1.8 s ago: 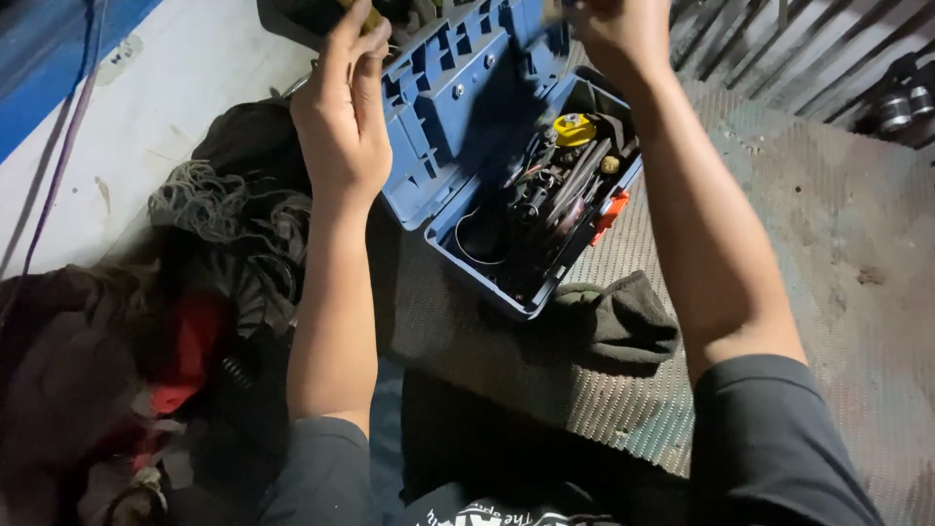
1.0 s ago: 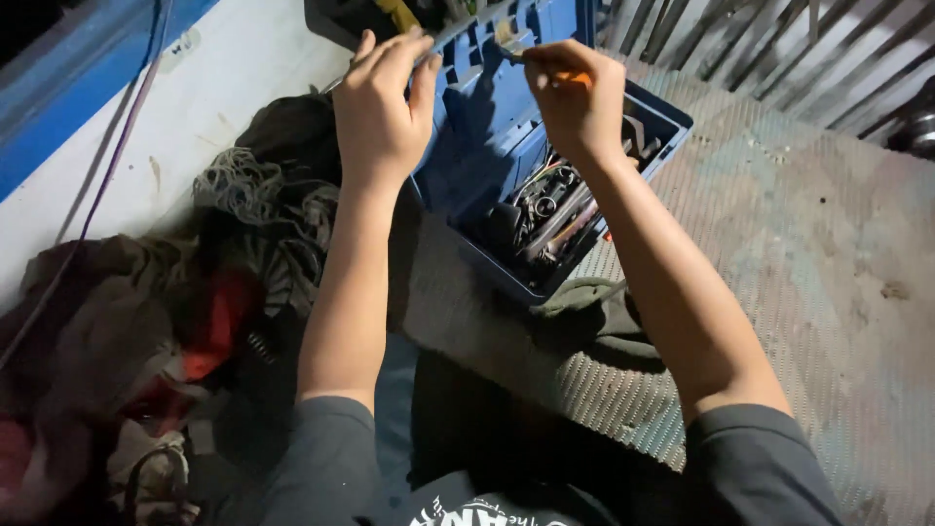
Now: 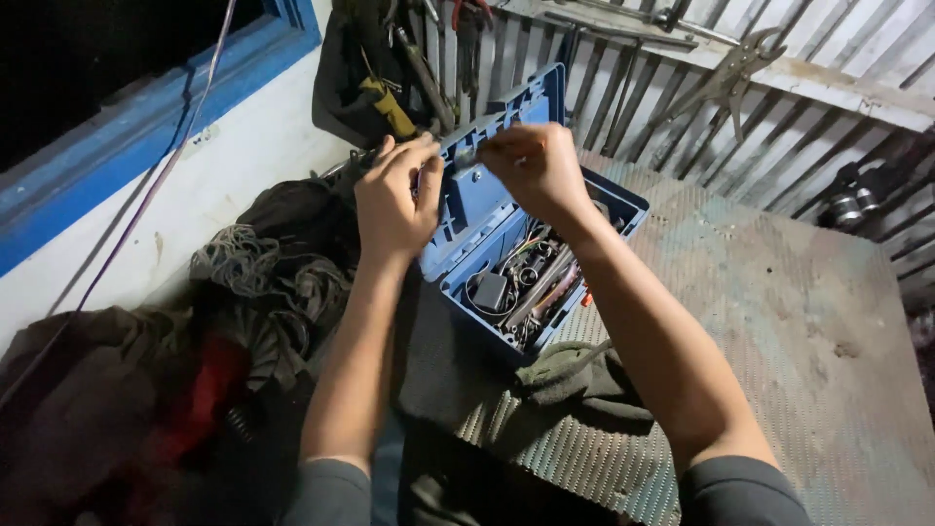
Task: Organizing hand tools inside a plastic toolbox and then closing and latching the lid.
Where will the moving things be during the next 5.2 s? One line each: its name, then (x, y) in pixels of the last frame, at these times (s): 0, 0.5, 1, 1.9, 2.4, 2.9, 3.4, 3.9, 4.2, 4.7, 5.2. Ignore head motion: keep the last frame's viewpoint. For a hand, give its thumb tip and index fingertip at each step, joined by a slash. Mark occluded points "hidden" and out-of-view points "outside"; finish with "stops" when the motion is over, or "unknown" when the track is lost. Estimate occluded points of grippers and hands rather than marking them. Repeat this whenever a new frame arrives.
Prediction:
small orange-handled paintbrush: (500, 150) (496, 156) (492, 154) (521, 120) (532, 115) (543, 104) (561, 110) (495, 162) (433, 217) (450, 198) (476, 162)
blue plastic toolbox: (511, 231) (512, 231) (506, 236) (508, 222) (506, 223) (512, 214) (515, 211) (506, 230) (510, 216) (509, 225) (500, 234)
left hand: (437, 154)/(439, 144) (440, 154)/(442, 142) (435, 156)/(440, 144) (374, 183)/(421, 111) (384, 175)/(417, 112) (398, 163)/(421, 112) (436, 119)/(441, 86) (410, 109)/(434, 85) (388, 109)/(424, 89) (385, 108)/(427, 85) (397, 115)/(431, 88)
right hand: (488, 145)/(483, 142) (495, 145)/(489, 137) (480, 156)/(479, 154) (519, 118)/(512, 118) (520, 117)/(515, 115) (538, 102)/(536, 104) (565, 105)/(559, 103) (484, 162)/(476, 165) (445, 192)/(425, 206) (440, 196)/(433, 196) (470, 159)/(465, 166)

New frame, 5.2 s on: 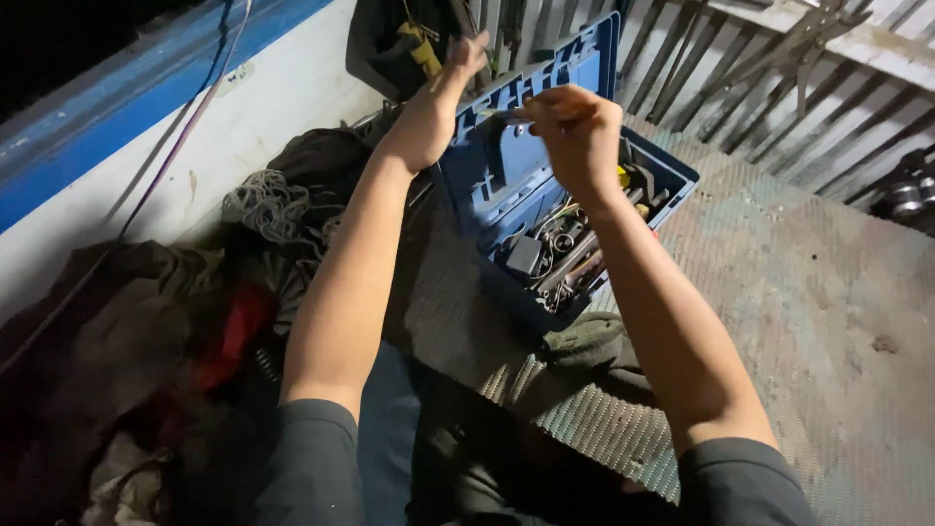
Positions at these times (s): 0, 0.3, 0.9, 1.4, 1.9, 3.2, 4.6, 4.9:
small orange-handled paintbrush: (529, 114) (542, 122) (492, 142) (560, 83) (558, 68) (637, 32) (611, 129) (608, 114)
blue plastic toolbox: (548, 193) (550, 190) (564, 186) (553, 179) (558, 175) stops
left hand: (456, 54)/(487, 30) (462, 57)/(477, 33) (467, 56)/(483, 30) (486, 71)/(489, 39) (524, 66)/(491, 28) (542, 87)/(509, 37) stops
right hand: (522, 111)/(517, 118) (525, 122)/(513, 118) (493, 126)/(480, 133) (553, 89)/(544, 82) (539, 67)/(534, 75) (622, 36)/(615, 33) (609, 125)/(603, 114) (602, 117)/(597, 116)

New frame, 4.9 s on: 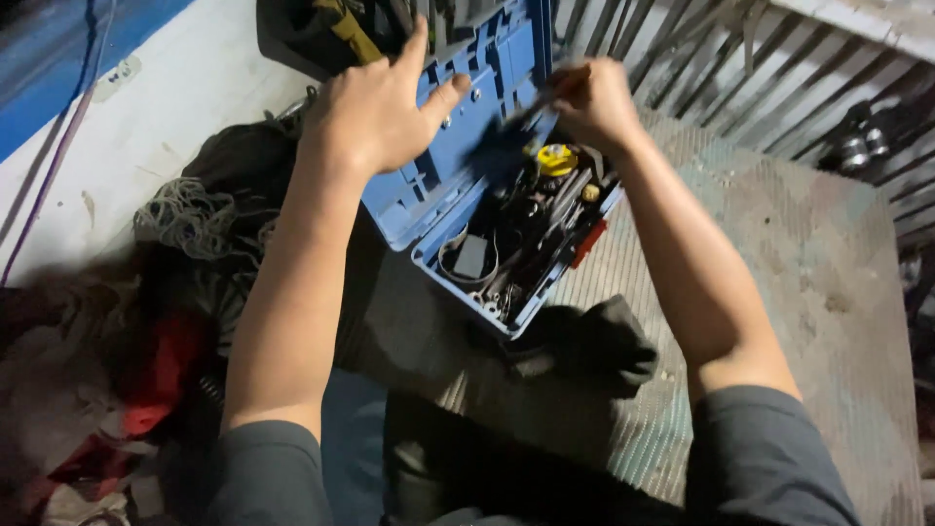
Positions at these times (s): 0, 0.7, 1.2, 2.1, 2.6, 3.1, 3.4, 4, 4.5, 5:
small orange-handled paintbrush: (546, 96) (538, 98) (550, 94) (468, 184) (461, 171) (453, 182) (445, 180) (422, 148) (411, 173) (435, 203)
blue plastic toolbox: (497, 175) (489, 176) (484, 179) (476, 198) (477, 205) (478, 199) (480, 193) (484, 196) stops
left hand: (462, 80)/(421, 16) (384, 41)/outside (394, 54)/(399, 6) (388, 67)/(405, 72) (379, 60)/(386, 77) (378, 56)/(399, 38) (376, 54)/(394, 35) (371, 57)/(391, 54) (374, 59)/(382, 79) (391, 70)/(382, 79)
right hand: (539, 100)/(535, 99) (532, 92)/(531, 99) (540, 107)/(534, 104) (454, 191)/(446, 189) (441, 175)/(425, 176) (435, 187)/(420, 195) (432, 179)/(421, 174) (405, 153)/(392, 153) (411, 171)/(396, 175) (421, 206)/(418, 207)

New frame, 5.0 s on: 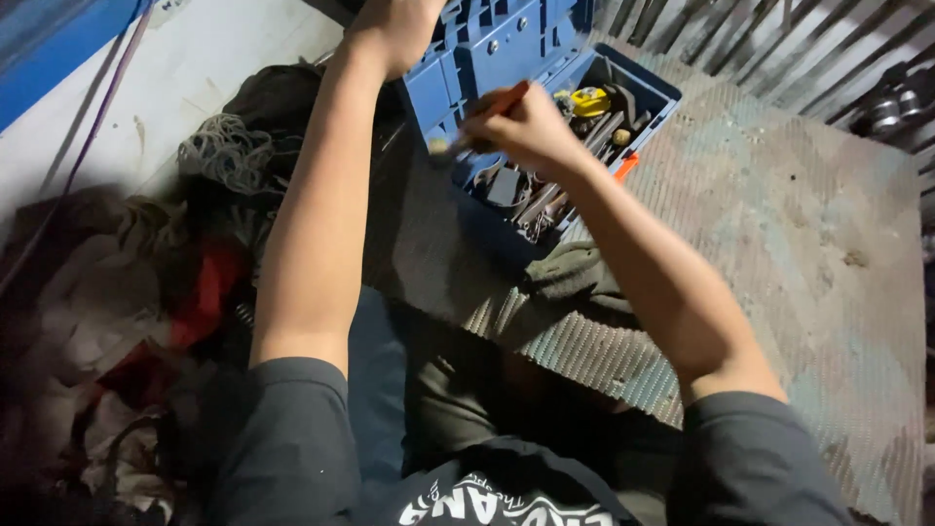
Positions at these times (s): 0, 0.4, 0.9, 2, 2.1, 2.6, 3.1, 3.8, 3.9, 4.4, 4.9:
small orange-handled paintbrush: (479, 123) (479, 114) (556, 33) (596, 20) (607, 15) (609, 9) (654, 12) (628, 44) (647, 59) (664, 59) (699, 52)
blue plastic toolbox: (529, 114) (522, 111) (521, 107) (542, 92) (544, 89) (546, 90) (552, 90) (553, 96) (552, 94) (554, 89) (560, 95)
left hand: outside outside outside (502, 25)/outside (503, 25)/outside (502, 24)/outside (508, 28)/outside (509, 32)/outside (503, 30)/outside (538, 42)/outside (512, 25)/outside
right hand: (466, 125)/(462, 127) (487, 97)/(486, 118) (534, 45)/(536, 58) (578, 20)/(583, 24) (592, 17)/(587, 17) (582, 11)/(582, 16) (637, 19)/(634, 21) (611, 49)/(615, 60) (630, 67)/(636, 78) (654, 57)/(682, 74) (689, 59)/(703, 80)

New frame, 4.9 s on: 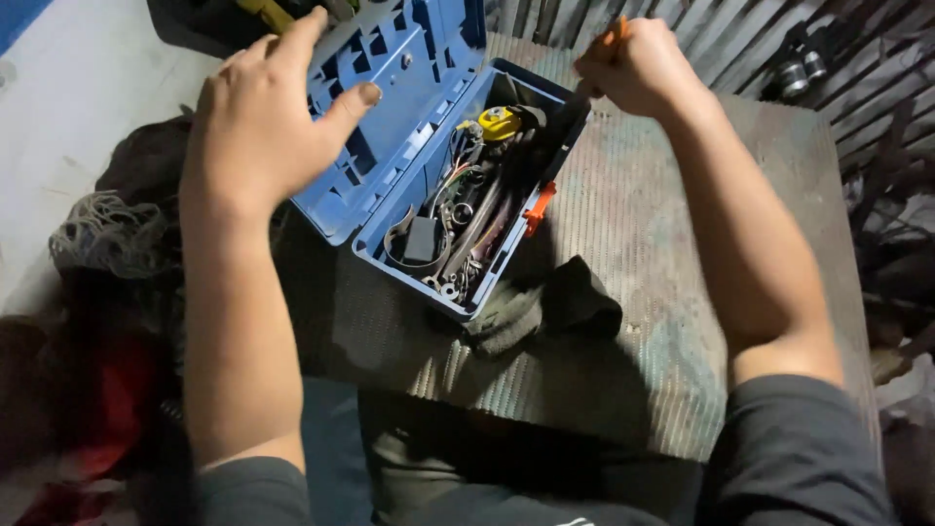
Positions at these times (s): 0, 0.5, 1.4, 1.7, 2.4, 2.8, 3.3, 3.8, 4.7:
small orange-handled paintbrush: (599, 61) (667, 65) (606, 165) (618, 160) (622, 166) (580, 99) (611, 61) outside (455, 127)
blue plastic toolbox: (450, 149) (454, 143) (460, 162) (462, 161) (457, 154) (452, 165) (456, 151) (460, 142) (430, 159)
left hand: (372, 85)/(319, 12) (365, 83)/(319, 8) (377, 87)/(335, 35) (382, 91)/(346, 25) (390, 92)/(345, 18) (369, 81)/(324, 42) (365, 80)/(316, 10) (369, 80)/(317, 8) (350, 63)/outside
right hand: (590, 70)/(608, 90) (641, 66)/(641, 84) (610, 148)/(601, 165) (602, 134)/(596, 155) (614, 158)/(608, 195) (575, 81)/(586, 106) (602, 37)/(610, 59) outside (437, 138)/(443, 142)

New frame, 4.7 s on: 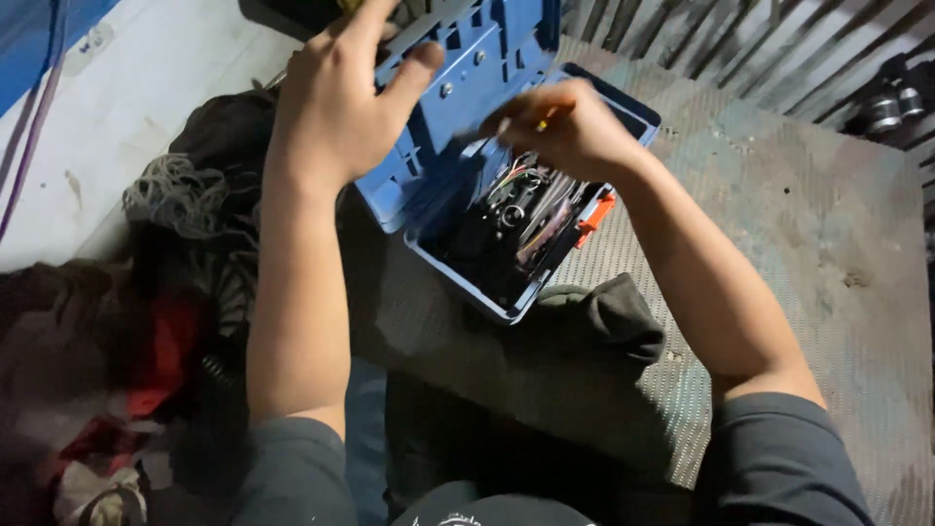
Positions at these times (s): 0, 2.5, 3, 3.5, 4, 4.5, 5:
small orange-handled paintbrush: (519, 127) (411, 249) (406, 236) (608, 317) (603, 294) (583, 265) (617, 300)
blue plastic toolbox: (497, 158) hidden hidden (511, 185) stops
right hand: (499, 136)/(504, 141) (381, 254)/(393, 263) (400, 244)/(438, 260) (601, 312)/(587, 318) (587, 288)/(589, 305) (544, 259)/(545, 281) (602, 286)/(606, 301)

